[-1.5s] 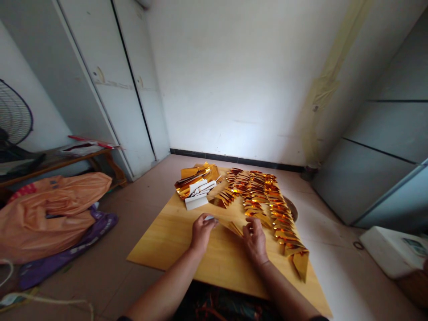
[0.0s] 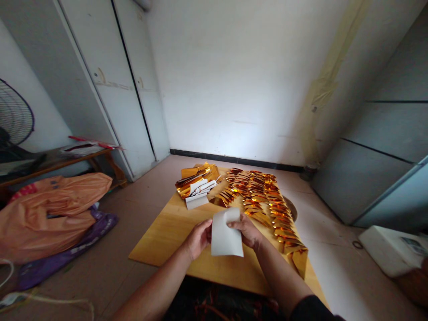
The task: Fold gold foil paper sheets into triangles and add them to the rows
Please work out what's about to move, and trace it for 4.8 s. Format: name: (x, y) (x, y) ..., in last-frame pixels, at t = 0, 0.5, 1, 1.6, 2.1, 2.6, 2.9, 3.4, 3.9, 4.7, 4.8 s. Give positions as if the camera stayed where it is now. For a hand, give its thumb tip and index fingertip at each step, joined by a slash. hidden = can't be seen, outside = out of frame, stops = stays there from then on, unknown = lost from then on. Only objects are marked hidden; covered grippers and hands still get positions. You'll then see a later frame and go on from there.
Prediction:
gold foil sheet with white back: (226, 234) (223, 239) (223, 243) (222, 242) (222, 225) stops
left hand: (214, 220)/(217, 224) (218, 225)/(219, 209) (219, 229)/(225, 228) (219, 230)/(224, 226) (207, 225)/(216, 219) (215, 226)/(218, 215) (217, 225)/(220, 223) (218, 229)/(221, 227) (219, 229)/(222, 227) (210, 230)/(216, 219) (210, 230)/(214, 217)
right hand: (230, 226)/(228, 213) (230, 234)/(234, 215) (241, 253)/(228, 248) (230, 262)/(224, 248) (232, 227)/(230, 223) (231, 227)/(233, 213) (232, 228)/(231, 227) stops

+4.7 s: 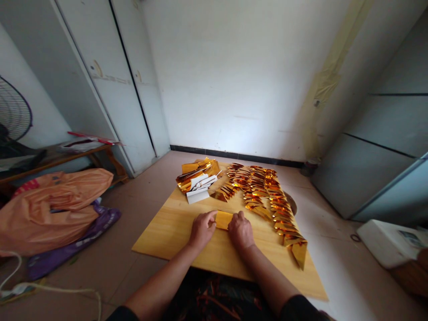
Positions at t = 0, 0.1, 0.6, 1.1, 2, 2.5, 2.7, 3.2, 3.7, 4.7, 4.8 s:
gold foil sheet with white back: (223, 220) (223, 220) (224, 219) (225, 221) (226, 221) (227, 221) (228, 221) (227, 220) (227, 221) (234, 223) (234, 223)
left hand: (211, 224)/(217, 213) (211, 224)/(214, 211) (215, 220)/(215, 208) (218, 219)/(221, 220) (219, 219)/(221, 221) (221, 219)/(223, 221) (223, 222)/(224, 220) (221, 226)/(223, 219) (217, 225)/(224, 217) (231, 226)/(237, 222) (230, 227)/(236, 220)
right hand: (234, 221)/(233, 221) (235, 221)/(233, 222) (234, 222)/(233, 222) (234, 221)/(234, 222) (235, 220)/(234, 222) (236, 221)/(238, 223) (238, 220)/(237, 220) (226, 233)/(225, 234) (238, 234)/(239, 240) (243, 227)/(242, 231) (240, 226)/(242, 228)

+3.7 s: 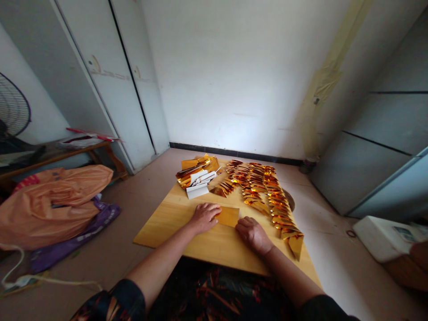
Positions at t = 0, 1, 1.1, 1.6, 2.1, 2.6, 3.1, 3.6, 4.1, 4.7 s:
left hand: (216, 220)/(223, 212) (230, 221)/(236, 217) (228, 221)/(234, 215) (225, 219)/(226, 200) (228, 210)/(228, 207) (231, 206)/(227, 212) (230, 205)/(224, 212) stops
right hand: (236, 228)/(237, 234) (242, 222)/(241, 226) (239, 221)/(241, 222) (231, 218)/(227, 215) (232, 214)/(233, 202) (233, 208)/(234, 211) (233, 209)/(233, 215) (237, 204)/(239, 214) (239, 201)/(242, 213) (239, 203)/(243, 215)

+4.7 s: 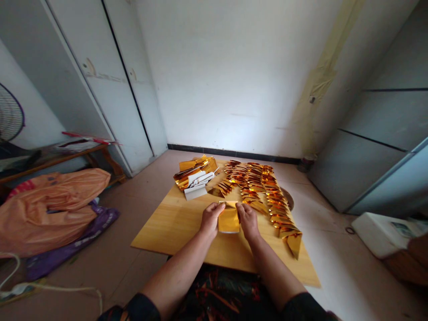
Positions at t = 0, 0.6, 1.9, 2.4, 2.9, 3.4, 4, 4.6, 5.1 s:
left hand: (226, 205)/(222, 209) (224, 202)/(219, 207) (229, 205)/(224, 208) (223, 213)/(220, 213) (218, 214)/(224, 212) (222, 219)/(221, 224) (219, 226)/(224, 220) stops
right hand: (238, 203)/(241, 215) (234, 207)/(237, 218) (234, 208)/(235, 200) (238, 206)/(237, 209) (240, 214)/(237, 216) (234, 226)/(227, 228) (226, 226)/(227, 225) (238, 228)/(236, 227) (237, 228)/(233, 223)

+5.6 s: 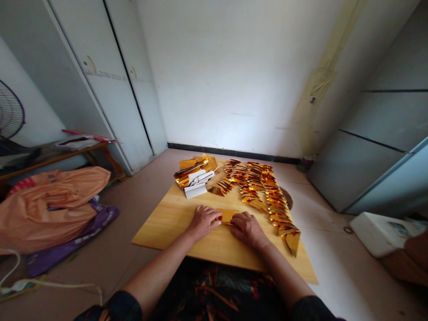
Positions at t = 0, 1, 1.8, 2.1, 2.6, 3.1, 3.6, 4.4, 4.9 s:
left hand: (220, 222)/(222, 216) (219, 207)/(219, 208) (220, 208)/(220, 210) (219, 211)/(221, 215) (221, 219)/(225, 219) (214, 224)/(223, 223) (214, 224)/(223, 223) (219, 218)/(222, 209) (216, 215)/(219, 217)
right hand: (233, 229)/(230, 225) (236, 213)/(236, 211) (235, 211)/(235, 214) (235, 212)/(235, 215) (233, 212)/(230, 216) (228, 217)/(231, 214) (232, 218)/(232, 214) (241, 211)/(237, 209) (244, 217)/(236, 210)

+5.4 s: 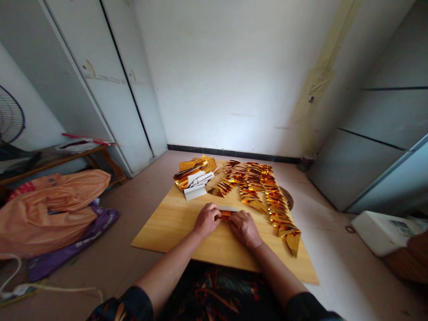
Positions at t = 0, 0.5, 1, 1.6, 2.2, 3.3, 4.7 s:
right hand: (231, 221)/(228, 224) (232, 215)/(228, 217) (236, 216)/(234, 215) (236, 215)/(234, 215) (235, 213)/(234, 214) (230, 216)/(233, 213) (240, 213)/(236, 216)

